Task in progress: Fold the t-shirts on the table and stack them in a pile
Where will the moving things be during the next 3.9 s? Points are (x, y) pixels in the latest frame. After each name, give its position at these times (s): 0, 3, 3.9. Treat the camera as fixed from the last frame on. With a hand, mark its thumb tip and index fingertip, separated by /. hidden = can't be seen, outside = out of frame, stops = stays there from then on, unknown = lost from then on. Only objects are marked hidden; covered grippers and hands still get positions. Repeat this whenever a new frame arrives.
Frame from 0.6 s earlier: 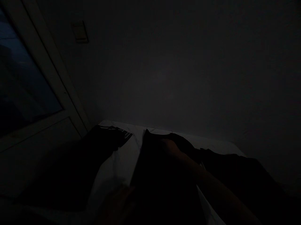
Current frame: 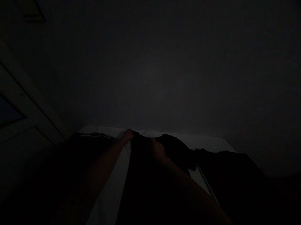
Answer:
plain black t-shirt: (154, 178) (158, 212) (157, 207)
left hand: (135, 137)/(136, 134) (161, 141)/(156, 138) outside
right hand: (149, 144)/(149, 142) outside outside

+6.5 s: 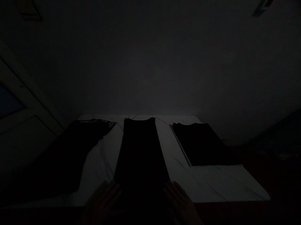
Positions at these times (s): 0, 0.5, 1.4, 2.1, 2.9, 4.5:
plain black t-shirt: (141, 159) (141, 170) (141, 151) (141, 149) (141, 137) (143, 139)
left hand: (114, 211)/(121, 195) (102, 203)/(112, 190) unknown
right hand: (173, 202)/(163, 190) (181, 206)/(172, 192) (155, 129)/(155, 130) (145, 140)/(147, 131) (146, 139)/(146, 132) (160, 146)/(159, 144)

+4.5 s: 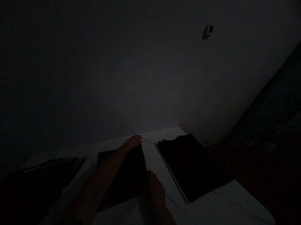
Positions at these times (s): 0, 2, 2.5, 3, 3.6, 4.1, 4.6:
plain black t-shirt: (125, 175) (195, 159) (187, 155) (193, 158) (194, 162) (179, 167) hidden
black t-shirt with white markings: (33, 191) (33, 191) (33, 191) (33, 191) (33, 191) (33, 191) outside
left hand: (141, 141)/(141, 140) (182, 165)/(178, 158) unknown

